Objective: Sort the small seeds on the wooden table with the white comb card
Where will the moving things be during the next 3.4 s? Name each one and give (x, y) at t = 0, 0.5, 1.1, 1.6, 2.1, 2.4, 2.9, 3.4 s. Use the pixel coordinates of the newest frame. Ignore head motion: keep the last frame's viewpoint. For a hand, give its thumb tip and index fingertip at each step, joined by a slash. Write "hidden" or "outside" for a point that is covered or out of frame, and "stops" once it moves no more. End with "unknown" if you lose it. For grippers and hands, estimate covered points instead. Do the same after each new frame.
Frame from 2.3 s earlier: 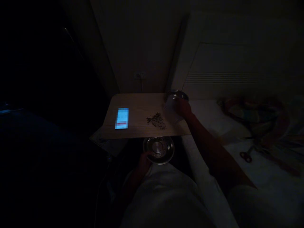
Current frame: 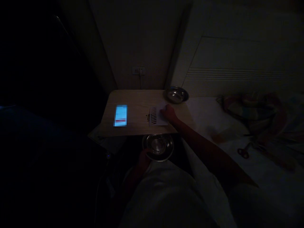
white comb card: (158, 116) (160, 114) (153, 102) (141, 110) (147, 120) (151, 120) (153, 116) (152, 120)
round steel bowl: (158, 147) (158, 147) (151, 147) stops
pile of small seeds: (148, 117) (148, 117) (148, 117) (148, 117) (150, 120) (151, 121) (153, 123) (151, 121)
left hand: (154, 153)/(152, 152) (154, 154)/(152, 152) (149, 152)/(149, 152) (150, 153)/(146, 151) unknown
right hand: (162, 110)/(163, 108) (164, 109)/(165, 106) (155, 101)/(154, 96) (146, 107)/(143, 105) (154, 121)/(149, 120) (158, 120)/(153, 121) (158, 115)/(155, 111) (159, 121)/(156, 118)

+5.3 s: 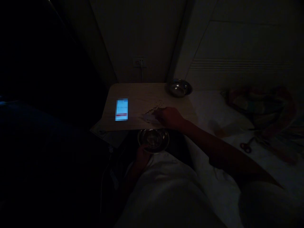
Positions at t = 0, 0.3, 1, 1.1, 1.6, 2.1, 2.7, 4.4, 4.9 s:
white comb card: (150, 118) (151, 119) (151, 121) (151, 121) (150, 119) (151, 118) (150, 117) (185, 111) (176, 108)
right hand: (158, 118)/(155, 115) (160, 119)/(156, 116) (160, 120)/(156, 117) (160, 120)/(155, 117) (159, 119)/(154, 115) (160, 118)/(157, 115) (156, 117)/(153, 114) (193, 107)/(181, 108) (181, 107)/(180, 98)

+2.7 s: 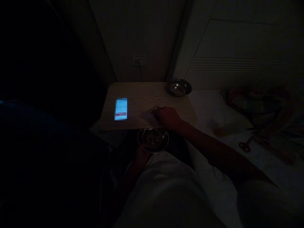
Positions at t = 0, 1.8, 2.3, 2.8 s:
white comb card: (149, 117) (184, 111) (175, 107) (160, 115)
right hand: (156, 116)/(152, 113) (193, 107)/(180, 107) (180, 107)/(179, 98) (166, 115)/(161, 108)

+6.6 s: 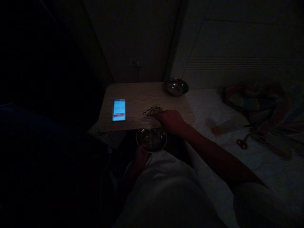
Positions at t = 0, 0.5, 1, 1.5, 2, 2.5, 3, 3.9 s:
white comb card: (150, 120) (153, 120) (155, 119) (159, 113) (180, 116) (160, 116) (161, 107) (171, 97)
left hand: (152, 148)/(148, 145) (147, 142)/(149, 143) (152, 147)/(148, 145) unknown
right hand: (159, 120)/(152, 114) (162, 121)/(155, 115) (161, 122)/(154, 116) (168, 114)/(165, 106) (181, 114)/(178, 114) (168, 112)/(164, 110) (168, 105)/(165, 102) (174, 100)/(174, 98)

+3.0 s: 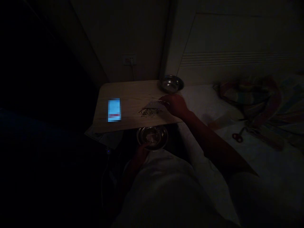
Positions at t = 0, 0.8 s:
white comb card: (156, 105) (166, 95)
right hand: (163, 103)/(160, 100) (169, 98)/(169, 95)

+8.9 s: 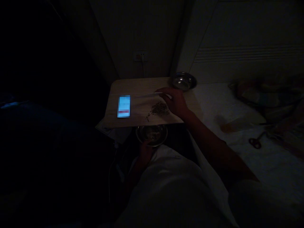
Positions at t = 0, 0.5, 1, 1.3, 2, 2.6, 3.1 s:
white comb card: (151, 96) (171, 96) (172, 99) (172, 100) (172, 102) (170, 108) (166, 116)
right hand: (161, 96)/(155, 94) (178, 96)/(182, 94) (180, 97)/(182, 96) (182, 98)/(183, 96) (181, 101)/(182, 99) (175, 109)/(179, 104) (169, 114)/(170, 110)

